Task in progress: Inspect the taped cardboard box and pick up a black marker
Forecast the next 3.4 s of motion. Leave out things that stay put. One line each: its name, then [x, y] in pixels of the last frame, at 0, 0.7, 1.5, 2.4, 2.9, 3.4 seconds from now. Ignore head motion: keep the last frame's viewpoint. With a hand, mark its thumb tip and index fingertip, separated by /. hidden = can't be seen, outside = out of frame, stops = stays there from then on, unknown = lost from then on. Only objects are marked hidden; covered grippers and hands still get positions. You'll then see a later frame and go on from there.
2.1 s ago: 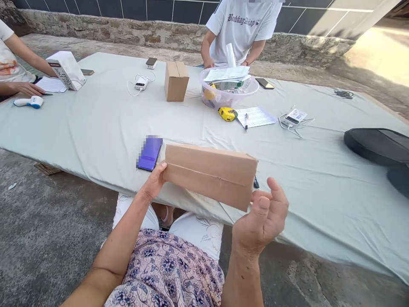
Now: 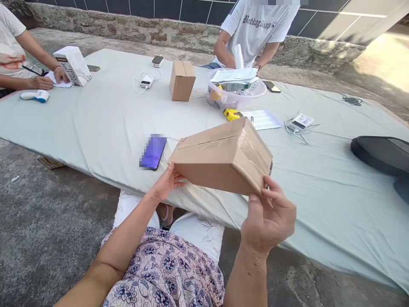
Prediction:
taped cardboard box with black scribbles: [222, 157] [229, 160] [224, 166] [215, 175] [223, 160] [230, 154]
left hand: [173, 159]/[186, 163] [194, 174]/[194, 165] [175, 164]/[189, 170] [177, 162]/[184, 169] [186, 179]/[182, 169] [191, 177]/[187, 174]
right hand: [250, 193]/[261, 191] [250, 198]/[256, 195] [271, 205]/[244, 181] [239, 187]/[248, 177] [229, 190]/[242, 171] [227, 187]/[244, 172]

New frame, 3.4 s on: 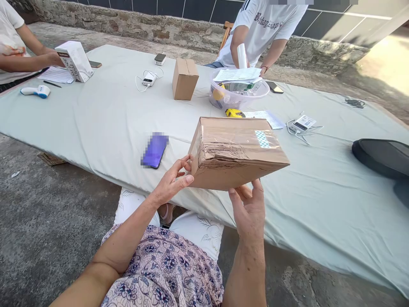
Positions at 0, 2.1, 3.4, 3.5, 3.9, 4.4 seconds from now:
taped cardboard box with black scribbles: [233, 153] [179, 180] [217, 172] [222, 168] [243, 141] [245, 147]
left hand: [194, 176]/[189, 173] [160, 151]/[167, 146] [178, 152]/[187, 158] [184, 149]/[188, 160] [195, 124]/[207, 136] [211, 129]/[214, 140]
right hand: [229, 186]/[246, 172] [207, 202]/[192, 183] [252, 189]/[238, 172] [262, 186]/[242, 168] [301, 175]/[263, 161] [295, 165]/[288, 148]

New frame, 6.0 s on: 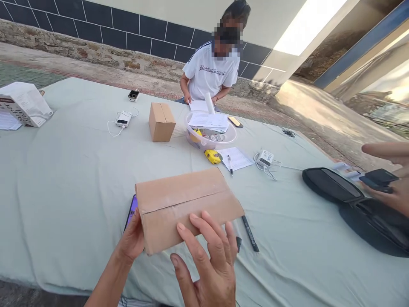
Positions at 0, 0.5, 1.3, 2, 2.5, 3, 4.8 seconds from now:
taped cardboard box with black scribbles: [185, 207] [202, 213] [232, 241] [209, 224] [216, 221] [213, 223] [227, 239]
left hand: [140, 207]/[157, 208] [166, 213]/[167, 203] [196, 224]/[177, 207] [163, 213]/[167, 201] [172, 229]/[173, 207] [171, 246]/[170, 210] [180, 235]/[179, 220]
right hand: [180, 253]/[180, 226] outside/[335, 293] [296, 263]/[266, 236] [252, 249]/[243, 225] [274, 254]/[246, 227] [262, 254]/[247, 232] [270, 258]/[249, 239]

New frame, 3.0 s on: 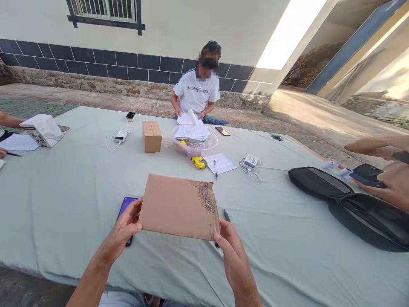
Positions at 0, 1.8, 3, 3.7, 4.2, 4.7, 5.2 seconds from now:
taped cardboard box with black scribbles: [179, 207] [192, 221] [187, 216] [177, 206] [181, 207] [186, 219] [209, 215]
left hand: [142, 221]/[147, 199] [152, 216]/[155, 208] [147, 218]/[147, 212] [140, 211]/[138, 208] [149, 215]/[144, 212] [159, 231]/[156, 239] [170, 242]/[172, 240]
right hand: [215, 228]/[210, 216] [226, 234]/[217, 225] [228, 239]/[219, 236] [203, 244]/[206, 233] [219, 234]/[213, 224] [219, 227]/[216, 218] [221, 234]/[240, 214]

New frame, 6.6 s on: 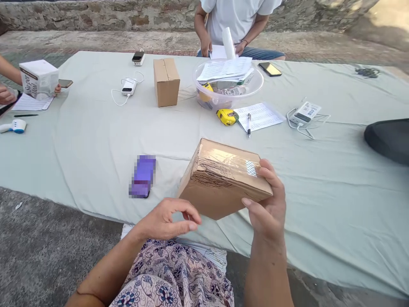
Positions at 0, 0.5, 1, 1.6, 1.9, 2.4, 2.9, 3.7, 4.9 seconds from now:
left hand: [197, 224]/[200, 224] [190, 199]/[192, 187] outside outside outside/[248, 305] outside/[238, 300] [240, 300]/[247, 295] outside/[250, 290] outside/[250, 288]
right hand: [240, 195]/[260, 171] [243, 193]/[263, 167] [242, 182]/[261, 156] [241, 176]/[255, 151] [242, 176]/[255, 151] [243, 177]/[256, 152] [243, 179]/[255, 153] [243, 182]/[254, 156] [242, 180]/[253, 157]

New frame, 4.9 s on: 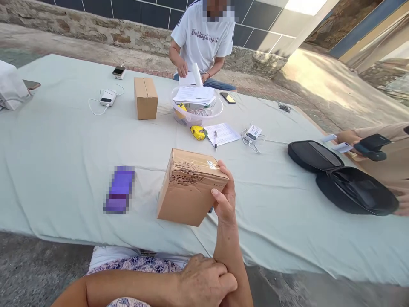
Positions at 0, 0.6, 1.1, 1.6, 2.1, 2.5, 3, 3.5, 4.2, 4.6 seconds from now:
taped cardboard box with black scribbles: [190, 187] [191, 186] [192, 188] [191, 189] [190, 188] [190, 188] [176, 179] [163, 175] [180, 181] [182, 183]
black marker: hidden hidden hidden hidden [235, 217] [235, 217] [235, 217] [235, 217] [222, 195] [227, 206]
left hand: outside/[222, 289] [189, 255]/[194, 254] [180, 180]/[165, 147] [180, 176]/[173, 152] [176, 196]/[166, 165] [171, 215]/[161, 180] [169, 210]/[148, 183] [155, 204]/[146, 176] [163, 211]/[156, 175] [165, 214]/[154, 178]
right hand: [211, 188]/[218, 167] [210, 186]/[218, 166] [210, 189]/[218, 168] [209, 192]/[218, 172] [212, 189]/[219, 167] [211, 197]/[222, 179] [199, 208]/[229, 192] [226, 199]/[226, 190] [218, 194]/[217, 190] [230, 200]/[229, 192]

